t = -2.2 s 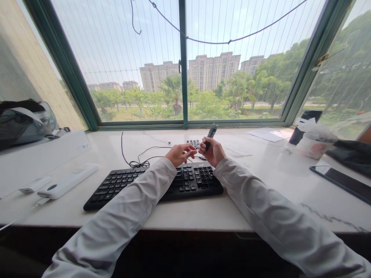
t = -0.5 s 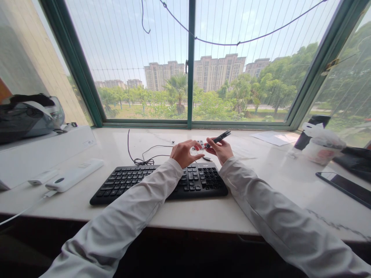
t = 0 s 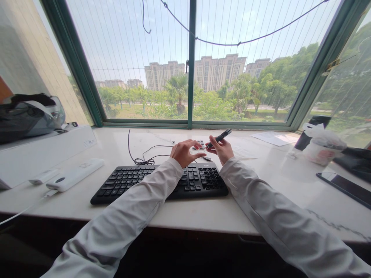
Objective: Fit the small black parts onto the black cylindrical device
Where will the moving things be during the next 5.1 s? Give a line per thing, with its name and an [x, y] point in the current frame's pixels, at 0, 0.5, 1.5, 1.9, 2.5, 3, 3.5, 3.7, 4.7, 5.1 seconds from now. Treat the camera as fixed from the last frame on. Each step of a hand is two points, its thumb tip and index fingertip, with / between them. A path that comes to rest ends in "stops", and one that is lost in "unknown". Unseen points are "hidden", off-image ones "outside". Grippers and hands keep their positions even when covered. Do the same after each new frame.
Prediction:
black cylindrical tool: [219, 139] [211, 143] [202, 160] [211, 162] [214, 159] [210, 159] [215, 155] [212, 157] [211, 155] [211, 152]
left hand: [206, 153]/[200, 148] [192, 152]/[188, 155] [193, 154]/[189, 155] [193, 155]/[190, 156] stops
right hand: [210, 137]/[210, 140] [204, 141]/[207, 148] [196, 168]/[199, 171] [199, 168]/[207, 171] [198, 160]/[211, 171] [194, 163]/[208, 171] [200, 159]/[213, 167] [197, 161]/[211, 168] [197, 158]/[210, 166] [196, 155]/[208, 164]

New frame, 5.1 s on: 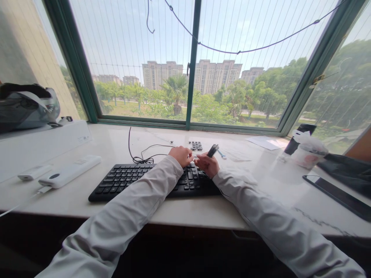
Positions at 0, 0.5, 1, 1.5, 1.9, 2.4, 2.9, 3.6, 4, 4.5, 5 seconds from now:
black cylindrical tool: [211, 153] [215, 148] [214, 151] [214, 151] [213, 151] [212, 151] [211, 151] [212, 149] [198, 148] [190, 143] [189, 146]
left hand: [193, 158]/[190, 158] [194, 156]/[189, 157] [194, 157]/[189, 158] [194, 157]/[189, 158] [193, 157]/[189, 158] [193, 157]/[189, 158] [194, 157]/[189, 158] [198, 160]/[195, 162] [208, 148]/[205, 150] [193, 133]/[195, 135] [196, 140]/[193, 148]
right hand: [197, 155]/[208, 164] [204, 143]/[211, 154] [203, 145]/[209, 155] [205, 146]/[207, 153] [204, 148]/[206, 153] [203, 146]/[205, 153] [201, 147]/[204, 154] [204, 146]/[206, 153] [195, 159]/[196, 157] [199, 159]/[198, 161] [203, 152]/[203, 159]

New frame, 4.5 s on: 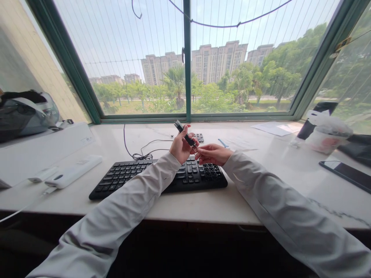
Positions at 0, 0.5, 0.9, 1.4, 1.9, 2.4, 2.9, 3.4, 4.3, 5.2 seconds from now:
black cylindrical tool: [185, 135] [186, 138] [189, 142] [187, 143] [187, 144] [186, 143] [187, 142] [186, 142] [207, 147] [209, 148]
left hand: [188, 124]/[191, 127] [192, 131]/[189, 140] [200, 139]/[191, 148] [196, 137]/[189, 145] [194, 135]/[193, 146] [195, 136]/[192, 145] [195, 133]/[192, 146] [195, 133]/[192, 145] [221, 149]/[213, 158] [219, 149]/[212, 159]
right hand: [196, 152]/[196, 154] [203, 144]/[203, 151] [203, 148]/[204, 154] [203, 147]/[204, 153] [204, 147]/[205, 153] [204, 146]/[205, 151] [205, 144]/[205, 151] [205, 146]/[206, 152] [210, 148]/[210, 150] [210, 148]/[210, 149]

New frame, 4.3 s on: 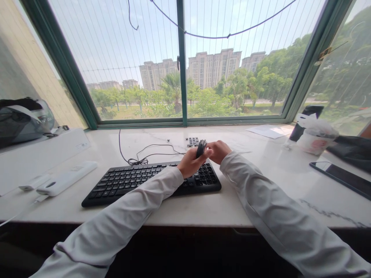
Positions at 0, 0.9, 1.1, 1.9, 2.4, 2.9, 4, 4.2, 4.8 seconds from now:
black cylindrical tool: [200, 151] [202, 152] [198, 148] [194, 144] [198, 147] [204, 154] [205, 156] [199, 149] [197, 144]
left hand: [213, 152]/[206, 161] [212, 152]/[206, 162] [207, 147]/[204, 158] [202, 142]/[198, 154] [205, 144]/[200, 156] [209, 155]/[206, 160] [211, 158]/[208, 162] [206, 147]/[201, 157] [204, 142]/[199, 153]
right hand: [205, 151]/[205, 154] [205, 152]/[205, 153] [202, 149]/[204, 153] [195, 169]/[198, 167] [196, 168]/[199, 167] [196, 166]/[195, 162] [196, 166]/[196, 164] [196, 167]/[195, 165] [195, 167]/[194, 165]

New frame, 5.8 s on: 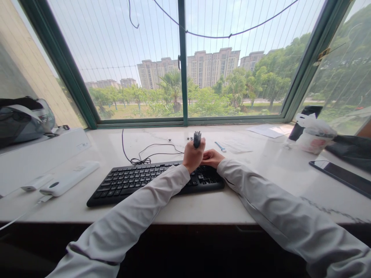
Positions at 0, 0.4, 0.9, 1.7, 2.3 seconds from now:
black cylindrical tool: [197, 141] [189, 138] [182, 133] [192, 146] [191, 145]
small black keycap: hidden hidden [196, 169] [200, 151] [199, 146]
left hand: [204, 139]/[201, 151] [198, 134]/[195, 145] [189, 130]/[185, 142] [200, 154]/[200, 149] [198, 150]/[197, 146]

